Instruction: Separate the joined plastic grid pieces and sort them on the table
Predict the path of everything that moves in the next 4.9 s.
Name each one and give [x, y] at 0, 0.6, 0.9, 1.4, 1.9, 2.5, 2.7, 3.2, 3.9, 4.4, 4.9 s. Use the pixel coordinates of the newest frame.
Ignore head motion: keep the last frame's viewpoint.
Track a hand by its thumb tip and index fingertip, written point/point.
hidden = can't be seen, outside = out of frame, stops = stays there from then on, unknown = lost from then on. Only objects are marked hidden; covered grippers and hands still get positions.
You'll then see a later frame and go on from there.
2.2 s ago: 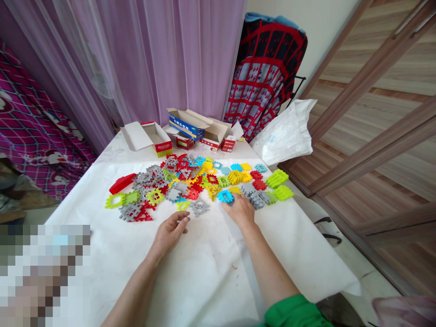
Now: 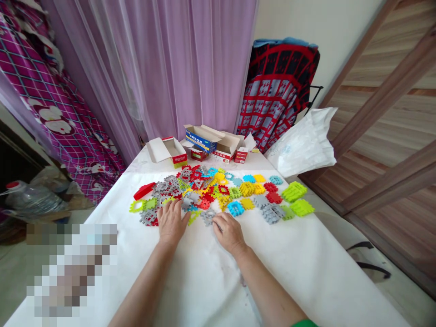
gray solid square piece: [185, 204] [203, 210] [210, 218] [212, 219] [214, 219] [260, 194] [261, 195] [258, 197] stops
left hand: [188, 212]/[184, 203] [198, 210]/[195, 215] [206, 219]/[199, 221] [215, 224]/[207, 225] [215, 226]/[209, 225] [209, 223]/[207, 221] stops
right hand: [216, 223]/[211, 223] [216, 223]/[214, 209] [212, 229]/[213, 207] [215, 227]/[212, 210] [215, 229]/[215, 213] [264, 202]/[260, 192] [267, 202]/[261, 191] [259, 199]/[254, 195] stops

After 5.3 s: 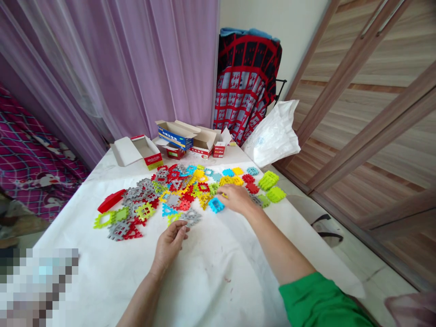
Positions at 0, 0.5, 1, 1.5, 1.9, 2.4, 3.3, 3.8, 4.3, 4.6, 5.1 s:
gray solid square piece: [173, 200] [173, 200] [171, 200] [170, 208] [184, 212] [197, 219] [244, 185] hidden hidden hidden hidden
left hand: [188, 226]/[186, 225] [178, 220]/[179, 217] [174, 203]/[169, 204] [173, 211]/[169, 205] [177, 208]/[177, 215] [193, 220]/[189, 224] [182, 227]/[183, 222] [182, 228]/[183, 222] [181, 228]/[183, 223] [180, 227]/[182, 222] [157, 218]/[160, 213]
right hand: [218, 195]/[217, 196] [197, 220]/[193, 222] [199, 220]/[195, 222] [198, 221]/[195, 224] [197, 220]/[195, 208] [199, 230]/[192, 209] [249, 194]/[240, 183] [246, 188]/[236, 188] [244, 187]/[234, 187] [223, 192]/[216, 191] [206, 211]/[199, 210]

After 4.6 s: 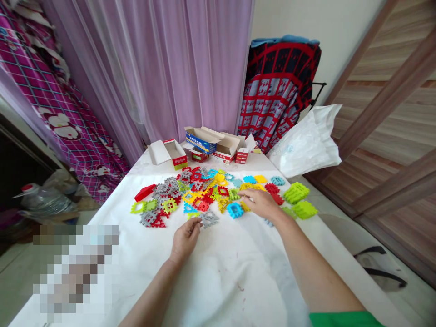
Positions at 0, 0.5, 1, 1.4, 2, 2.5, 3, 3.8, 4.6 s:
gray square frame piece: hidden hidden hidden [178, 196] [187, 191] [208, 218] [215, 218] [280, 208] [282, 213]
left hand: [199, 225]/[201, 221] [180, 213]/[183, 208] [179, 201]/[174, 192] [179, 198]/[177, 192] [188, 193]/[185, 192] [207, 217]/[206, 215] [210, 223]/[208, 218] [196, 223]/[195, 216] [194, 223]/[193, 215]
right hand: [243, 198]/[236, 196] [224, 213]/[217, 212] [226, 212]/[219, 211] [224, 215]/[217, 213] [224, 214]/[217, 211] [212, 228]/[209, 207] [214, 226]/[215, 212] [273, 213]/[282, 208] [276, 220]/[287, 212]

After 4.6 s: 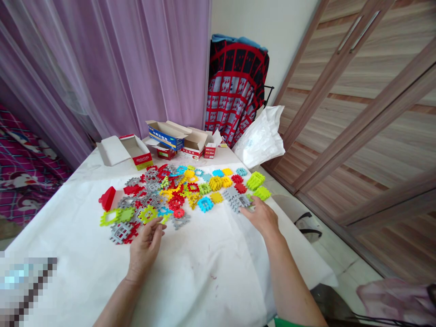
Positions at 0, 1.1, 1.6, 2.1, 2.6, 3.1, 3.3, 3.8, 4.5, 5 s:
gray square lattice piece: [121, 233] hidden [120, 234] [124, 231] [127, 229] [161, 229] [168, 231] [180, 224] [243, 197] [243, 197]
right hand: [241, 207]/[250, 198] [221, 206]/[219, 200] [191, 226]/[184, 227] [192, 225]/[185, 226] [192, 226]/[185, 226] [184, 232]/[180, 217] [179, 238]/[174, 217] [191, 228]/[185, 211] [250, 203]/[239, 191] [251, 203]/[239, 190]

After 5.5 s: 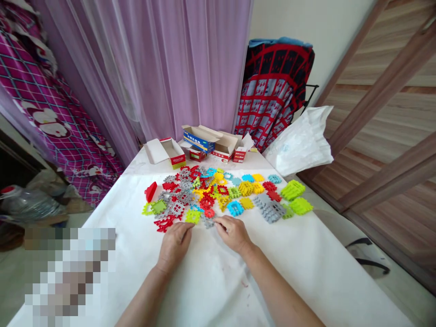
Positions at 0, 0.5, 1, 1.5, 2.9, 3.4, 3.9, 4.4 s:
gray square lattice piece: [159, 207] [165, 203] [180, 207] [211, 220] [284, 205] [232, 227] [231, 228] [278, 205]
left hand: [190, 229]/[194, 227] [181, 215]/[177, 207] [183, 212]/[181, 210] [207, 222]/[205, 219] [206, 228]/[205, 223] [208, 226]/[208, 223] [205, 224]/[205, 221] [202, 224]/[201, 221]
right hand: [220, 224]/[212, 224] [219, 227]/[211, 227] [219, 227]/[212, 225] [216, 232]/[215, 216] [279, 210]/[289, 208] [230, 234]/[237, 235] [234, 237]/[235, 227] [275, 211]/[283, 206]

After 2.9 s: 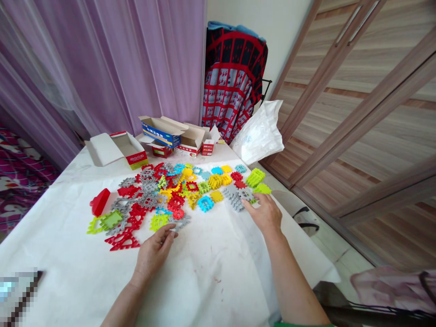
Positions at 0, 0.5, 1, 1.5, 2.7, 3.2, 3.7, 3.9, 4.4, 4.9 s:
gray square lattice piece: [248, 195] [202, 225] [202, 226] [244, 196] stops
left hand: [174, 233]/[174, 226] [176, 231]/[177, 226] [172, 230]/[173, 226] [169, 230]/[169, 225] [164, 226]/[164, 224] [164, 229]/[166, 227] [166, 231]/[169, 228] stops
right hand: [245, 199]/[253, 196] [201, 233]/[208, 233] [205, 235]/[206, 224] [241, 201]/[247, 196] [187, 227]/[187, 233] [179, 233]/[179, 240] [179, 235]/[178, 241] [179, 235]/[179, 242] [192, 218]/[190, 223] [181, 211]/[179, 209]

